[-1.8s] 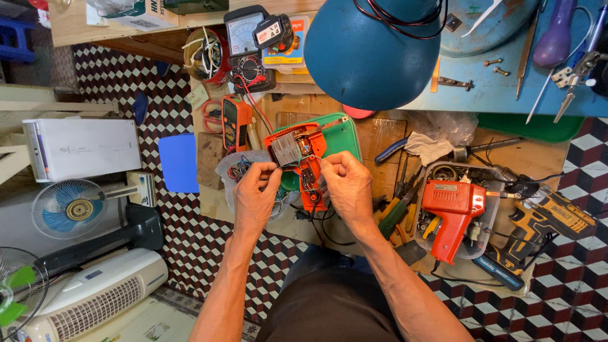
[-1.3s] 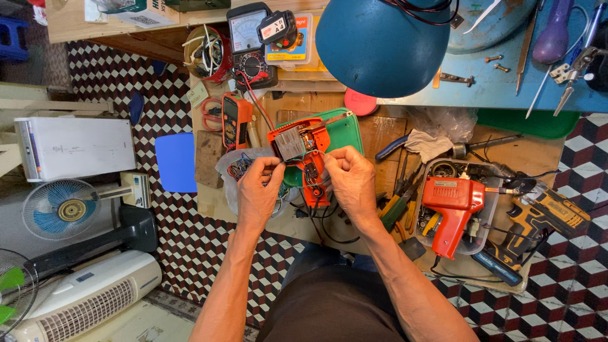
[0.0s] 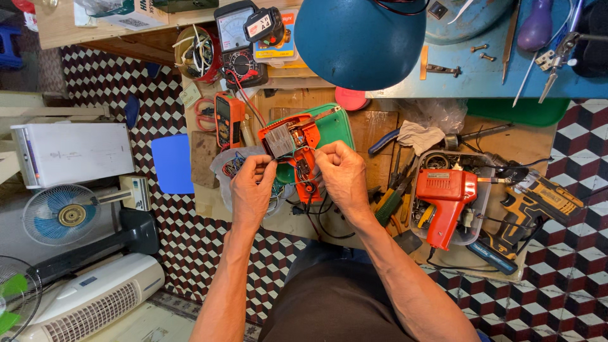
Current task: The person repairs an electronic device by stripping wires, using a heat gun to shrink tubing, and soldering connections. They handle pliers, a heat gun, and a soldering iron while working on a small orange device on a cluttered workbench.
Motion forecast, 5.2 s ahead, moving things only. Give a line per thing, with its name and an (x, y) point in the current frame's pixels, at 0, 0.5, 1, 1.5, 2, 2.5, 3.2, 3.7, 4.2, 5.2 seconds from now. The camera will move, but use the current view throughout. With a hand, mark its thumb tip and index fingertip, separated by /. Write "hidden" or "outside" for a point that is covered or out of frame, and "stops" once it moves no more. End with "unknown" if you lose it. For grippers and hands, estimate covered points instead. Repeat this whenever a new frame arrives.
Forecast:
thin pale green wire: (295, 155) (297, 156) (299, 156) (301, 163) (298, 168) (288, 175) (282, 203) (281, 207) (283, 209) (281, 202)
left hand: (274, 164)/(271, 161) (276, 165)/(272, 160) (277, 167)/(274, 163) (279, 169)/(277, 165) (275, 171)/(274, 168) (273, 174)/(270, 168) (269, 212)/(271, 200) (269, 215)/(271, 204) (273, 209)/(274, 202) (268, 204)/(269, 198)
right hand: (317, 153)/(316, 158) (319, 153)/(318, 159) (324, 155)/(323, 160) (327, 165)/(329, 169) (330, 178)/(332, 181) (307, 200)/(310, 203) (292, 208)/(294, 199) (289, 205)/(299, 196) (406, 242)/(411, 240) (408, 198)/(441, 200)

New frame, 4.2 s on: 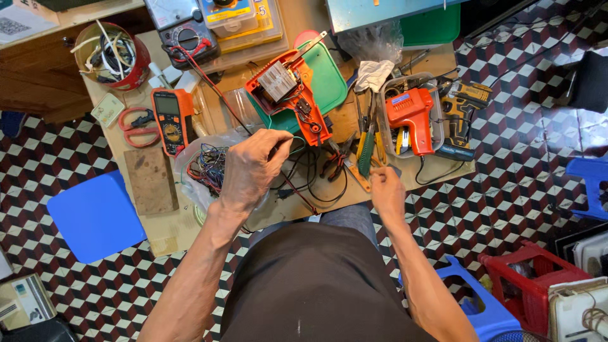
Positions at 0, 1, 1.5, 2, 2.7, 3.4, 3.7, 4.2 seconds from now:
yellow-handled wire stripper: (372, 136) (370, 130) (362, 130) (344, 164) (308, 165) stops
thin pale green wire: (298, 139) (295, 132) (292, 137) (297, 133) (293, 142) (295, 141) (295, 137) (286, 131)
right hand: (375, 171)/(377, 169) (358, 144)/(381, 136) (353, 147)/(374, 137) (343, 186)/(331, 179) (306, 176)/(306, 173) (309, 175)/(309, 150) (307, 176)/(304, 165) (308, 179)/(313, 139)

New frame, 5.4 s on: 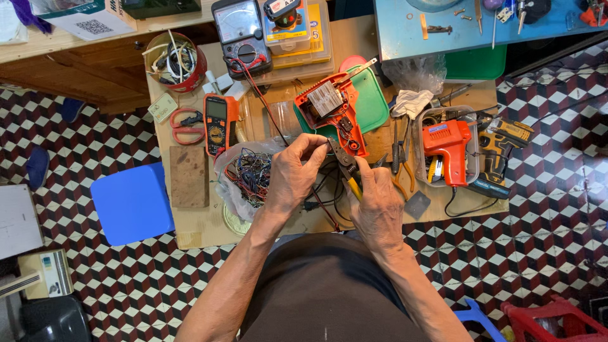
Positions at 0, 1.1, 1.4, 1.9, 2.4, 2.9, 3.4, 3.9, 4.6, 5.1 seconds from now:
red soldering gun: (447, 142) (447, 142) (447, 142) (447, 142) (447, 142) (447, 142) (447, 142) (447, 142) (443, 146) (482, 153)
yellow-handled wire stripper: (348, 171) (354, 161) (353, 159) (354, 152) (441, 149) hidden hidden hidden (386, 181) (386, 181)
thin pale green wire: (329, 140) (332, 133) (331, 131) (336, 124) (333, 123) (347, 137) (344, 138) (344, 144) (344, 134) (339, 134)
left hand: (326, 148)/(326, 140) (328, 141)/(328, 134) (328, 136)/(326, 132) (332, 128)/(334, 125) (324, 128)/(329, 126) (341, 137)/(340, 132) (338, 137)/(337, 132) (344, 146)/(340, 140) (344, 142)/(340, 135) (318, 159)/(297, 135)
right hand: (350, 190)/(359, 156) (359, 169)/(366, 153) (360, 171)/(364, 153) (352, 162)/(351, 151) (429, 158)/(422, 170) (367, 152)/(373, 134) (350, 144)/(352, 135) (352, 139)/(350, 147) (437, 167)/(458, 154) (467, 186)/(468, 168)

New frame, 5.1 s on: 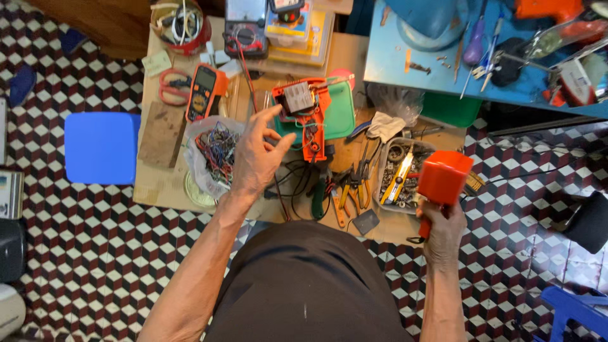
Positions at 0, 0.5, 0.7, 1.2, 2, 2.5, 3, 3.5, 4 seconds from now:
red soldering gun: (444, 181) (415, 196) (421, 197) (467, 195) (518, 206) (528, 134) (508, 80) (500, 80) (499, 81)
blue solder spool: hidden hidden hidden (373, 173) (406, 63) (394, 42) stops
left hand: (292, 138)/(279, 111) (345, 188)/(339, 163) (334, 161)/(332, 155) (381, 177)/(374, 167) (396, 37)/(399, 38) (420, 45)/(420, 43) (413, 58)/(412, 55) stops
right hand: (423, 207)/(429, 192) (392, 208)/(396, 201) (394, 209)/(397, 201) (430, 201)/(432, 191) (461, 203)/(459, 195) (462, 145)/(465, 135) (453, 96)/(451, 95) (450, 98)/(446, 99) (447, 99)/(444, 99)

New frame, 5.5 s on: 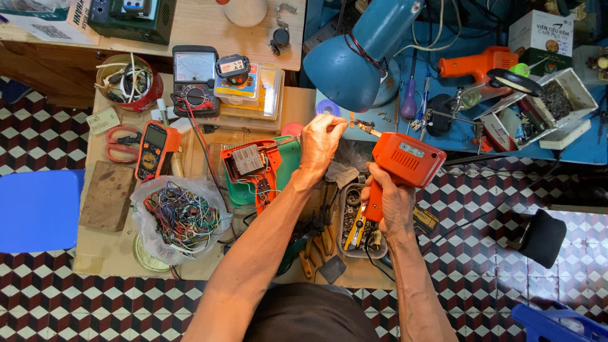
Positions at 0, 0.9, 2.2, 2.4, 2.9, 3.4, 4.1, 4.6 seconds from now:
red soldering gun: (405, 161) outside (420, 216) (381, 219) (360, 221) (355, 218) stops
thin pale green wire: (266, 191) hidden (257, 193) (279, 186) (297, 171) stops
left hand: (346, 125)/(345, 122) (372, 214)/(367, 186) (248, 215)/(242, 197) (269, 194)/(269, 185) (282, 177)/(279, 175) stops
right hand: (373, 169)/(371, 166) (566, 149)/(564, 149) (382, 219)/(382, 207) (347, 228)/(347, 218) (327, 231)/(331, 223) (323, 227)/(325, 222) stops

